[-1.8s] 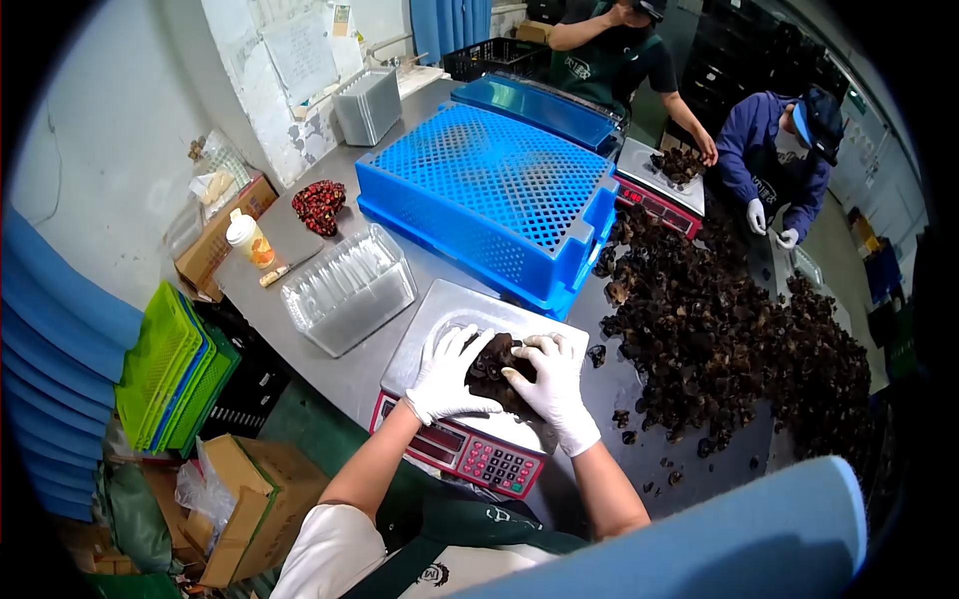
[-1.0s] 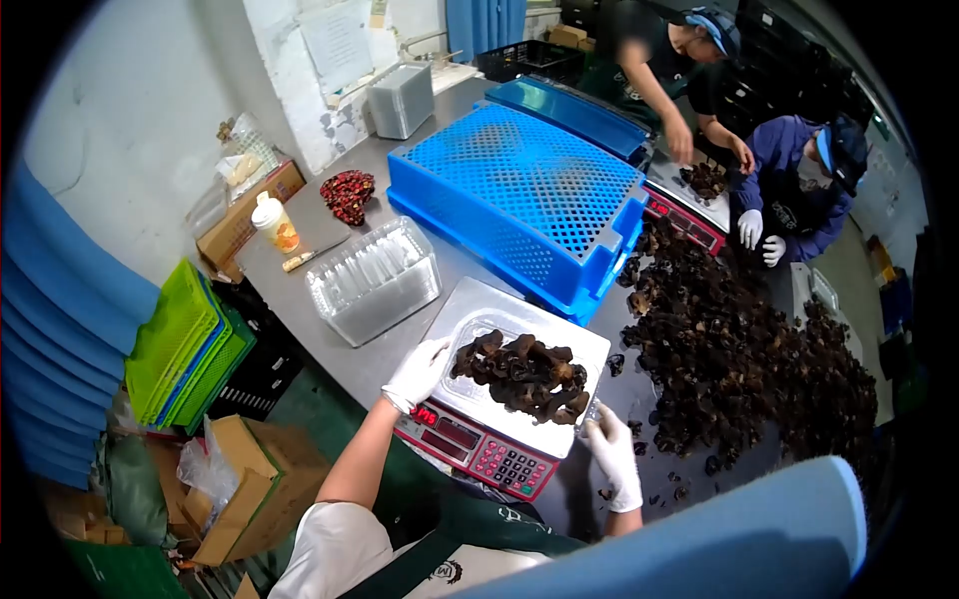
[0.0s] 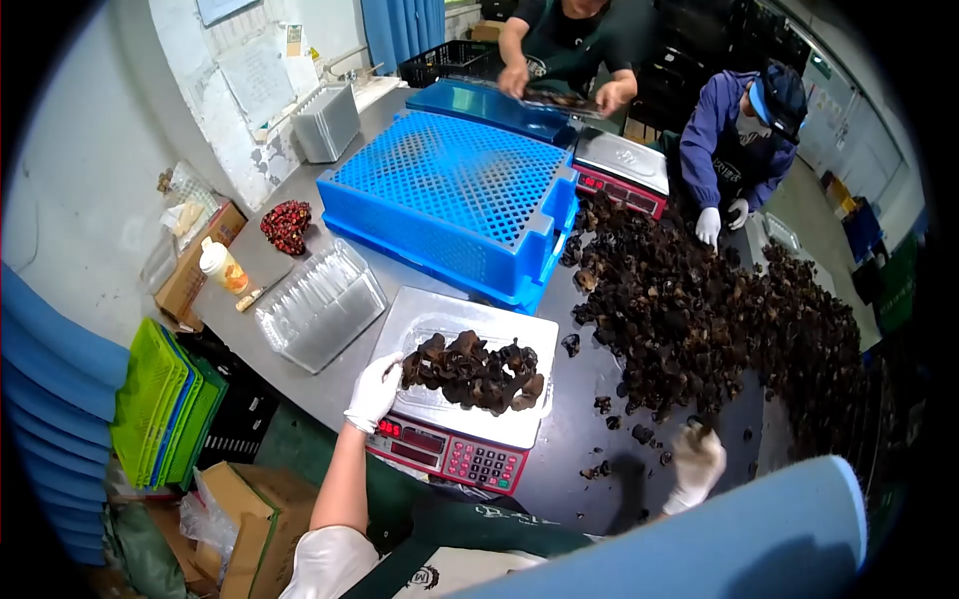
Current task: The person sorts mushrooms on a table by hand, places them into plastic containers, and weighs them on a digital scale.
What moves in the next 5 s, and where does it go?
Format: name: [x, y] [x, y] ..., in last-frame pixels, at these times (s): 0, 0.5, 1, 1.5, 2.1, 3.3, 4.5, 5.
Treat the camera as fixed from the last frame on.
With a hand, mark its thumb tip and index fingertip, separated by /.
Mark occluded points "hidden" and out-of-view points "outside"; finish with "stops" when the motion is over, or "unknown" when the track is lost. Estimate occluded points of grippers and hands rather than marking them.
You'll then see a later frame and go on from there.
clear plastic tray: [316, 297] [316, 297] [316, 297] [316, 297] [316, 297] [316, 297] [454, 369] [449, 365]
brown wood ear mushroom piece: [698, 427] [645, 434] hidden hidden hidden hidden hidden hidden
small dark mushroom piece: hidden [616, 422] [610, 427] [549, 376] hidden hidden hidden hidden
small mushroom scraps: hidden [596, 469] [596, 469] [596, 469] [596, 469] [596, 469] [596, 469] [611, 491]
left hand: [398, 368]/[400, 358] [382, 359]/[381, 347] [368, 368]/[366, 352] [383, 376]/[381, 359] [392, 376]/[389, 358] [378, 252]/[377, 235] [420, 418]/[425, 400] [611, 439]/[624, 411]
right hand: [709, 444]/[701, 432] [652, 444]/[658, 436] [613, 428]/[617, 418] [544, 382]/[546, 369] [562, 399]/[565, 380] [576, 324]/[571, 312] [667, 490]/[670, 481] [614, 495]/[623, 488]

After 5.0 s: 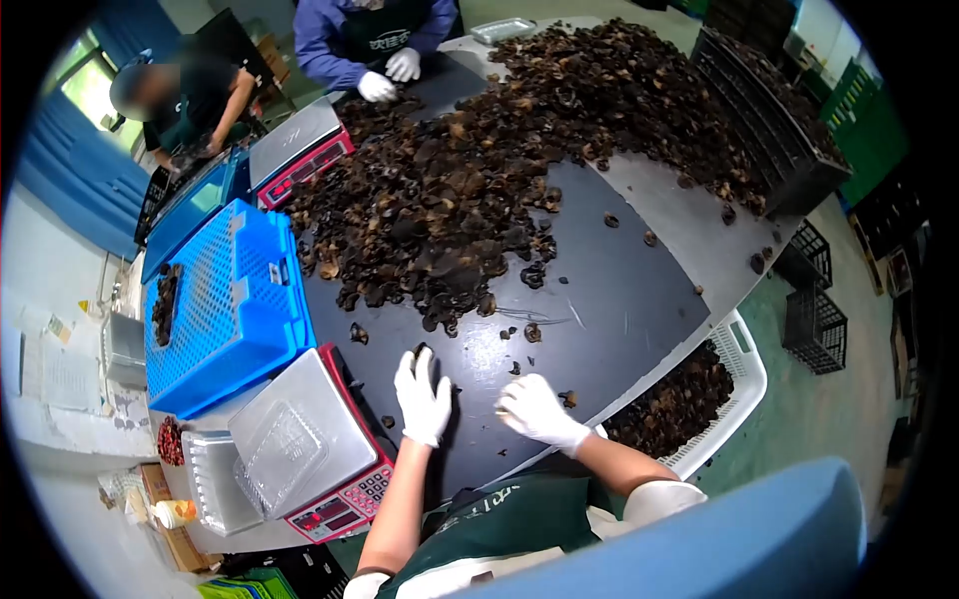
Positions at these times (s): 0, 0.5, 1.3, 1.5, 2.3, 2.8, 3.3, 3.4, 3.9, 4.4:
small mushroom scraps: [506, 410] [607, 384] hidden hidden hidden hidden hidden hidden hidden hidden
handful of dark mushrooms: hidden hidden hidden hidden hidden [442, 269] [456, 321] [459, 324] [483, 380] [494, 403]
left hand: [444, 382]/[425, 354] [594, 389]/[600, 364] [519, 434]/[492, 396] [638, 411]/[639, 382] [480, 352]/[467, 329] [393, 305]/[381, 296] [411, 345]/[394, 331] [428, 353]/[411, 334] [462, 417]/[441, 395] [480, 443]/[463, 425]
right hand: [505, 417]/[505, 406] [674, 363]/[683, 342] [666, 348]/[667, 334] [668, 334]/[669, 320] [534, 246]/[529, 234] [437, 267]/[444, 232] [497, 310]/[488, 281] [496, 319]/[488, 284] [521, 378]/[509, 353] [521, 414]/[504, 403]

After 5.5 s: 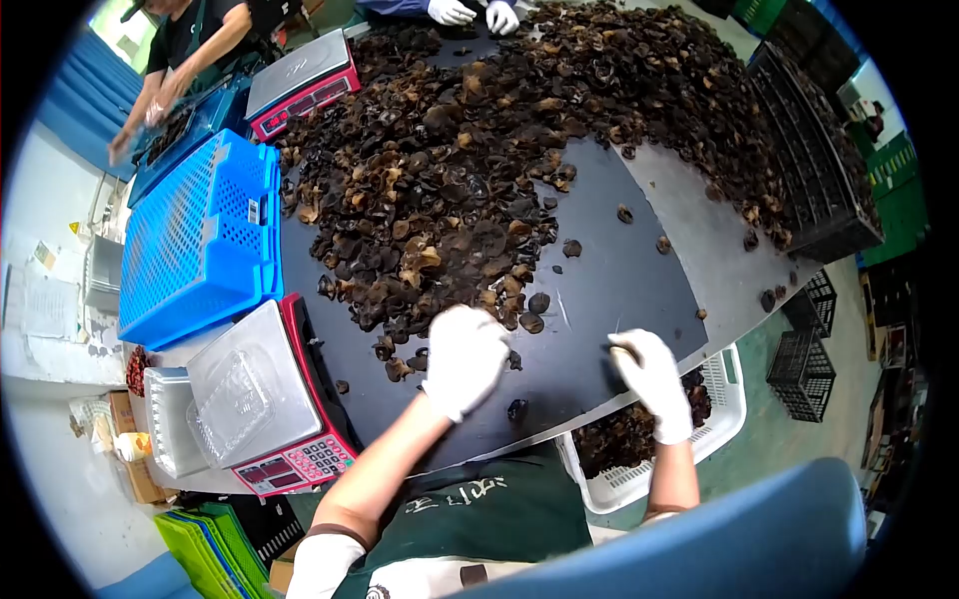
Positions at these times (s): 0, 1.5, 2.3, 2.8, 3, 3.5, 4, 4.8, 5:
handful of dark mushrooms: hidden [452, 406] [220, 428] [220, 411] [211, 409] [228, 411] stops
small handful of dark mushrooms: hidden hidden hidden hidden [389, 323] [424, 346] [410, 398] [222, 397] [222, 397]
left hand: [506, 364]/[506, 340] [438, 427]/[379, 379] [205, 419]/[204, 407] [185, 419]/[181, 403] [220, 424]/[211, 399] [390, 323]/[370, 298] [400, 400]/[383, 386] [175, 427]/[168, 411] [166, 446]/[162, 434]
right hand: [616, 356]/[616, 340] [497, 443]/[487, 380] [229, 443]/[204, 423] [273, 366]/[267, 335] [374, 379]/[363, 354] [441, 380]/[447, 336] [393, 407]/[374, 378] [243, 416]/[222, 374] [365, 420]/[349, 394]

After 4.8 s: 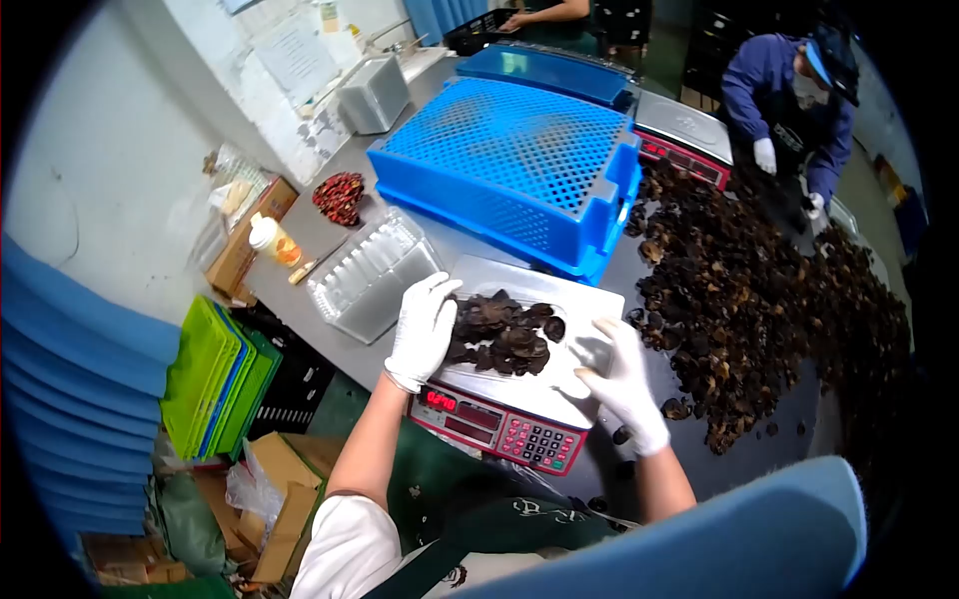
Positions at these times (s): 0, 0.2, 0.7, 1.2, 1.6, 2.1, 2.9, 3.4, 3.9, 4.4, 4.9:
clear plastic tray: [502, 331] [502, 331] [502, 331] [502, 331] [502, 331] [492, 329] [511, 116] [511, 116] [511, 116] hidden hidden
clear plastic tray: [366, 267] [366, 267] [366, 267] [366, 267] [366, 267] [366, 267] [366, 267] [376, 270] [368, 241] [520, 342] [520, 338]
handful of dark mushrooms: [501, 338] [501, 338] [501, 338] [501, 338] [501, 338] [492, 332] [510, 114] [510, 114] hidden hidden hidden
small handful of dark mushrooms: [487, 314] [487, 314] [487, 314] [487, 314] [487, 314] [480, 315] [496, 125] hidden hidden hidden hidden
dark mushroom piece: hidden [623, 432] [619, 468] [589, 360] [541, 330] hidden hidden hidden hidden hidden hidden
left hand: [450, 306]/[455, 285] [395, 304]/[399, 288] [415, 336]/[413, 315] [416, 339]/[413, 317] [412, 340]/[412, 321] [421, 333]/[424, 318] [451, 183]/[442, 172] [355, 299]/[355, 295] [347, 278]/[345, 277] [501, 408]/[508, 388] [671, 415]/[684, 384]
right hand: [573, 375]/[589, 327] [618, 445]/[627, 419] [622, 481]/[616, 472] [588, 363]/[584, 348] [571, 337]/[591, 312] [563, 349]/[570, 326] [612, 237]/[604, 231] [692, 381]/[703, 366] [669, 373]/[680, 359] [632, 425]/[643, 401] [672, 430]/[693, 398]

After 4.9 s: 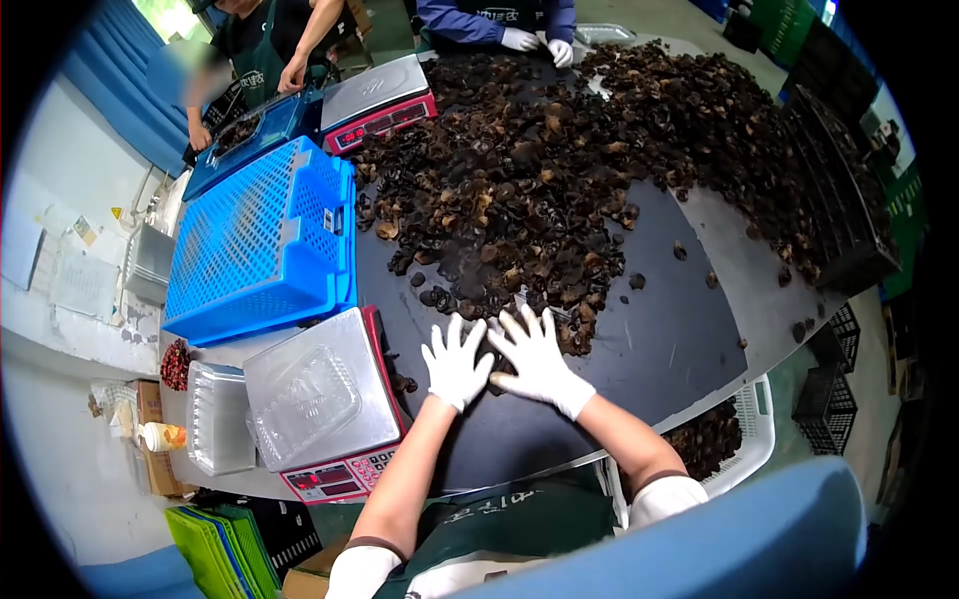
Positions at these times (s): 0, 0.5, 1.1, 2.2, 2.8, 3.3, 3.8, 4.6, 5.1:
handful of dark and tan mushrooms: [493, 374] [510, 404] [510, 404] [510, 404] [511, 418] [398, 425] [281, 418] [296, 409] [296, 409]
left hand: [489, 363]/[480, 327] [469, 373]/[458, 344] [444, 353]/[419, 331] [442, 370]/[433, 356] [501, 412]/[499, 389] [396, 422]/[382, 399] [261, 403]/[269, 392] [268, 420]/[266, 399] [524, 333]/[525, 307]
right hand: [497, 376]/[495, 334] [529, 377]/[530, 336] [562, 417]/[561, 383] [638, 397]/[639, 390] [510, 462]/[511, 403] [409, 432]/[385, 405] [293, 436]/[271, 392] [604, 431]/[610, 427] [557, 351]/[558, 330]

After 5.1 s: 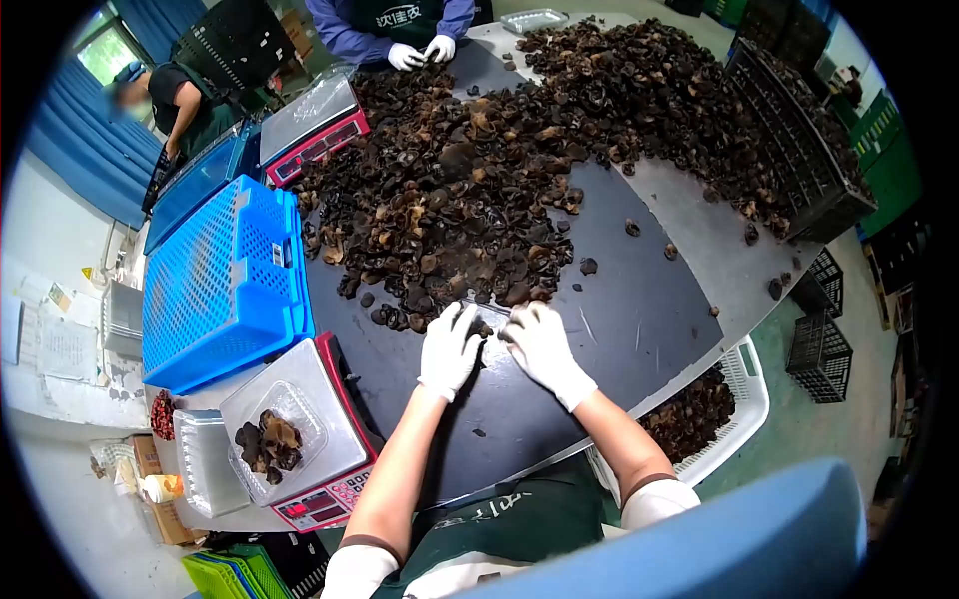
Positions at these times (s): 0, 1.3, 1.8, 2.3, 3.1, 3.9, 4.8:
few brown mushroom pieces: [489, 329] [567, 339] [280, 430] [292, 422] [292, 422] hidden hidden
few black mushroom pieces: hidden hidden hidden [390, 317] [482, 364] [347, 386] [302, 425]
left hand: [473, 339]/[470, 313] [506, 400]/[502, 396] [245, 463]/[234, 461] [246, 462]/[239, 458] [401, 322]/[389, 299] [298, 455]/[282, 440] [232, 509]/[221, 500]
right hand: [511, 352]/[509, 330] [565, 335]/[559, 321] [279, 439]/[259, 423] [395, 333]/[385, 310] [476, 339]/[465, 328] [335, 404]/[314, 392] [335, 409]/[329, 389]

